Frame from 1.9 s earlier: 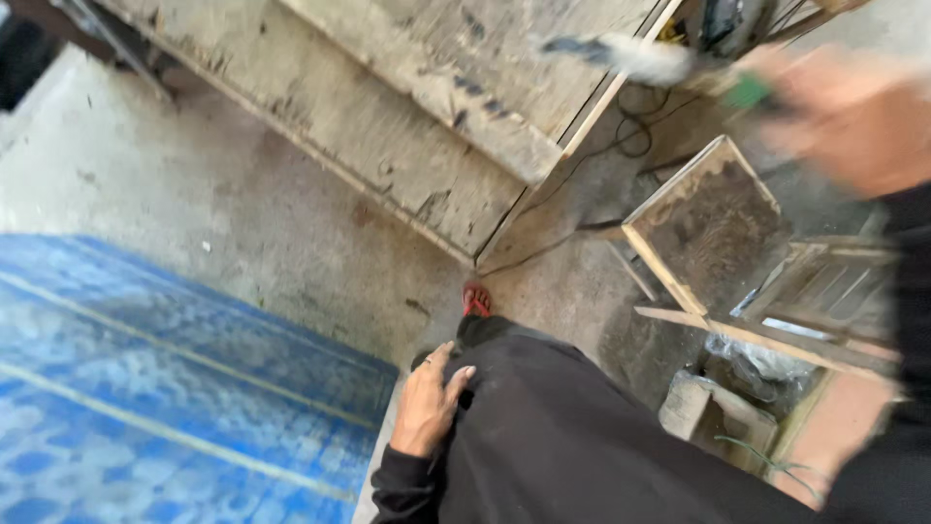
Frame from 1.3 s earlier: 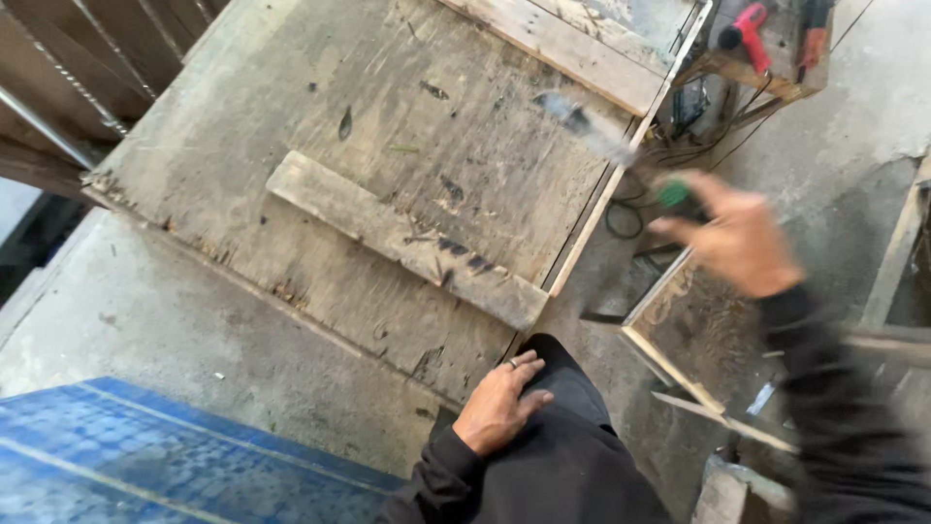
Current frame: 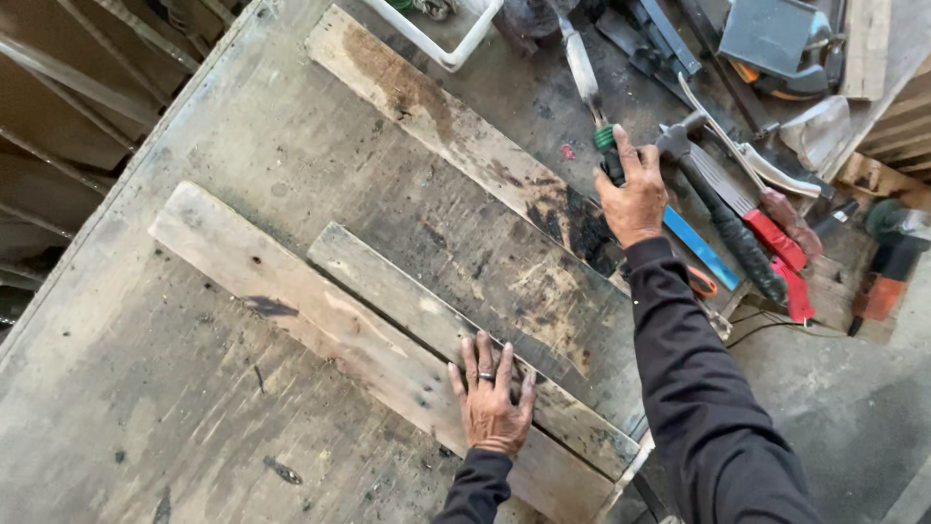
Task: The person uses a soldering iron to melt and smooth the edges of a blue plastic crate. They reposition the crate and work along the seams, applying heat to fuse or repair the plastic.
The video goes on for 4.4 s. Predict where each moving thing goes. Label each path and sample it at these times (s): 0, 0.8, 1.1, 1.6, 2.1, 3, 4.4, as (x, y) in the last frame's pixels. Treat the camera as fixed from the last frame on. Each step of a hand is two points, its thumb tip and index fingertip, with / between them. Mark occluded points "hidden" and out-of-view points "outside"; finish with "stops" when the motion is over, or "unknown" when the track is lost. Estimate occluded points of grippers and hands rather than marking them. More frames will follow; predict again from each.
soldering iron with green and black handle: (596, 114) (586, 73) (588, 67) (587, 62) (583, 58) hidden hidden
left hand: (529, 374)/(506, 342) (526, 381)/(505, 345) (524, 375)/(504, 341) (518, 366)/(500, 335) (517, 361)/(499, 329) (500, 375)/(502, 350) outside
right hand: (596, 174)/(617, 127) (581, 131)/(605, 80) (584, 134)/(627, 65) (591, 116)/(609, 74) (577, 113)/(627, 52) outside/(489, 508) outside

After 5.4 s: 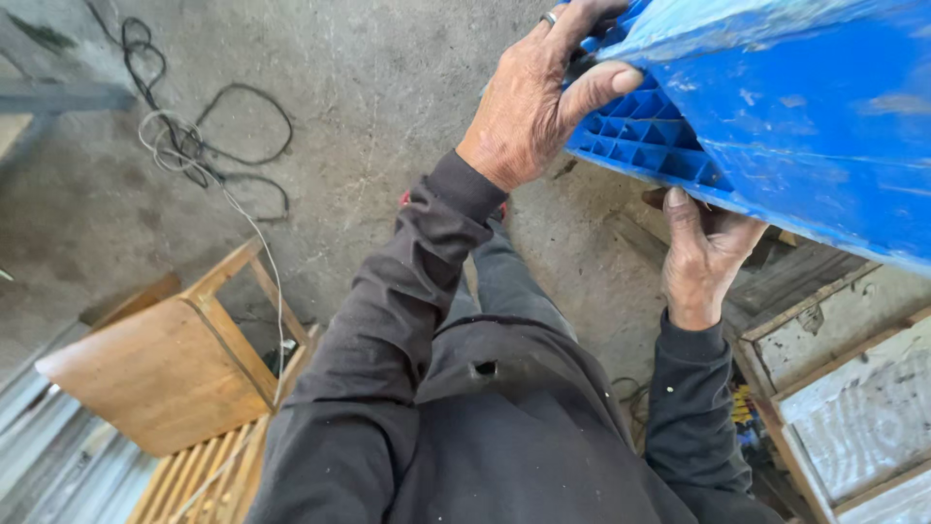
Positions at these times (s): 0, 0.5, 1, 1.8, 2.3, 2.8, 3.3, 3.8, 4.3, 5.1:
large blue plastic crate (pallet): (771, 124) (737, 162) (610, 138) (610, 138) (610, 138) (610, 138) (610, 138) (610, 138) (926, 22) hidden
left hand: (630, 94)/(620, 1) (618, 109)/(616, 39) (515, 157)/(517, 118) (404, 315)/(389, 293) (398, 316)/(384, 301) (396, 316)/(384, 304) (403, 303)/(394, 287) (513, 101)/(513, 23) outside unknown
right hand: (678, 191)/(744, 165) (587, 215)/(624, 204) (458, 255)/(462, 238) (434, 339)/(440, 321) (440, 337)/(444, 320) (438, 337)/(441, 323) (438, 333)/(441, 320) (504, 264)/(501, 258) outside unknown

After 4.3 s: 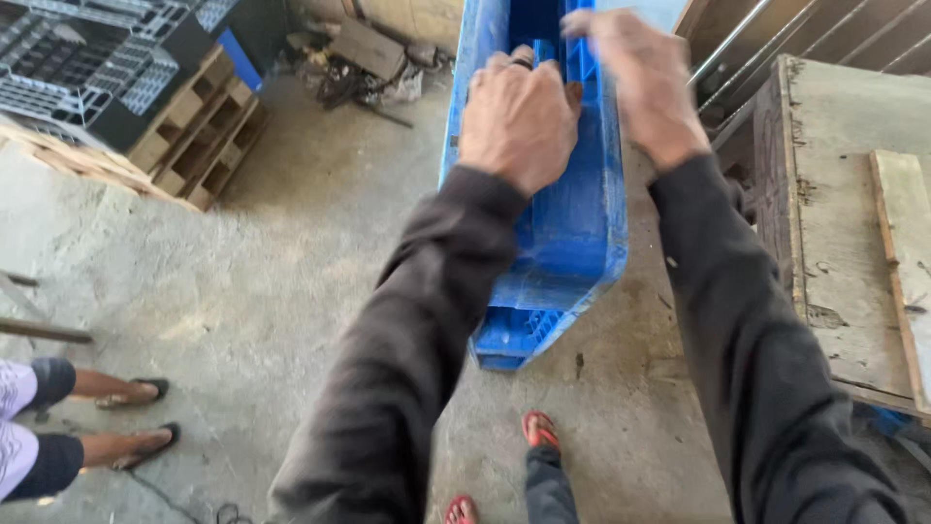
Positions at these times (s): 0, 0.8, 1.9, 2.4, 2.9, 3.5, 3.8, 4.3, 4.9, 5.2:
large blue plastic crate (pallet): (545, 196) hidden (539, 284) (590, 293) (462, 186) stops

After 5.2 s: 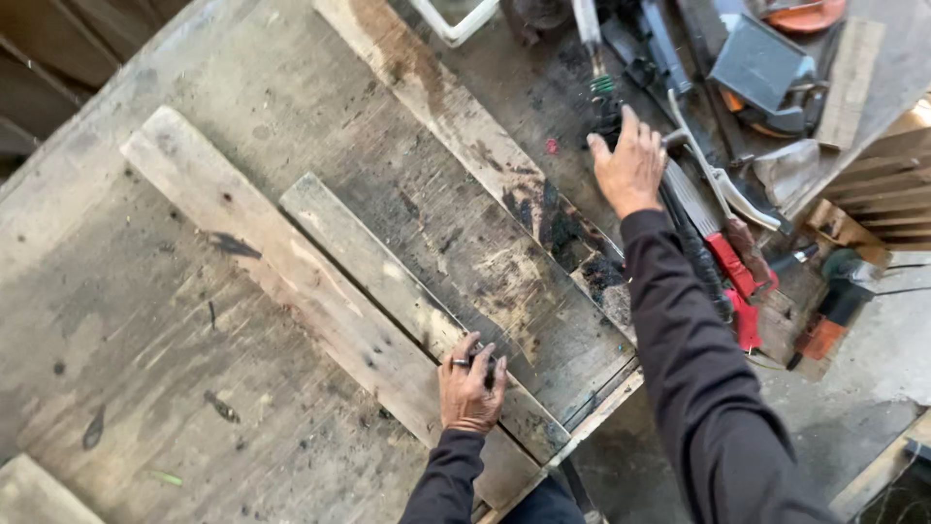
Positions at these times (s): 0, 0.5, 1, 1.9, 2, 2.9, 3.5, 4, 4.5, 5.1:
soldering iron with green and black handle: (598, 67) (613, 143) outside outside outside outside outside outside outside outside
large blue plastic crate (pallet): (35, 407) (35, 407) (35, 407) (35, 407) (35, 407) (35, 407) outside outside outside outside
left hand: (502, 359)/(492, 343) (497, 348)/(486, 331) outside outside outside outside unknown
right hand: (590, 133)/(632, 97) (614, 206)/(641, 186) outside outside outside outside outside outside outside outside

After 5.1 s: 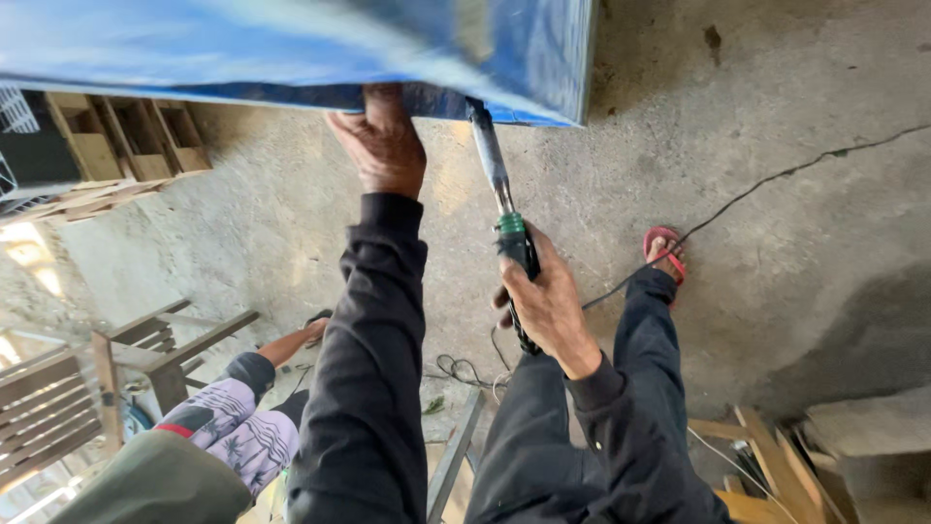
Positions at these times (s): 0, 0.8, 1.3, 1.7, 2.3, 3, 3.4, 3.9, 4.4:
soldering iron with green and black handle: (506, 204) (486, 188) (510, 167) (503, 158) (499, 162) (527, 124) (524, 121) (529, 119) (535, 116)
large blue plastic crate (pallet): (320, 51) (437, 122) outside stops
left hand: (375, 92)/(376, 42) (456, 49)/(447, 28) (498, 182)/(526, 192) (496, 188)/(528, 200) (486, 200)/(517, 213) (521, 152)/(563, 147) (522, 145)/(568, 142) (528, 141)/(580, 153) (532, 138)/(581, 133)
right hand: (504, 264)/(512, 224) (461, 245)/(513, 188) (495, 220)/(516, 166) (488, 207)/(501, 156) (478, 217)/(500, 164) (510, 177)/(542, 105) (510, 172)/(538, 100) (521, 169)/(539, 103) (523, 165)/(551, 91)

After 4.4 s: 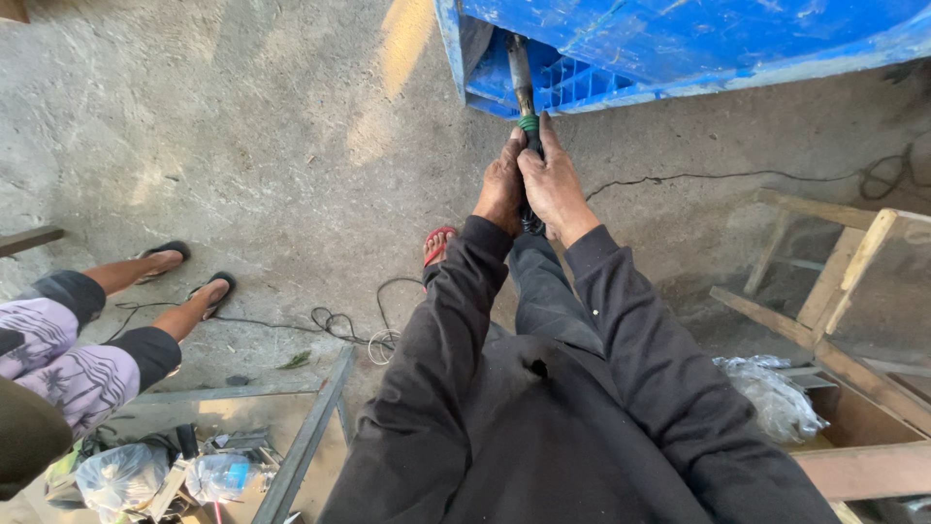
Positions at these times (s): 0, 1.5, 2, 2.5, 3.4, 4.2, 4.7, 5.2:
soldering iron with green and black handle: (527, 106) (535, 108) (529, 102) (531, 97) (520, 105) (497, 117) (503, 127) (509, 135)
left hand: (517, 122)/(547, 130) (529, 117)/(556, 131) (524, 109)/(546, 131) (522, 109)/(542, 136) (521, 117)/(529, 153) (494, 128)/(504, 127) (499, 172)/(504, 125) (510, 162)/(509, 153)
right hand: (519, 140)/(545, 92) (530, 138)/(544, 93) (526, 122)/(537, 79) (523, 118)/(539, 69) (519, 118)/(516, 88) (480, 135)/(517, 94) (489, 130)/(521, 87) (492, 127)/(511, 76)

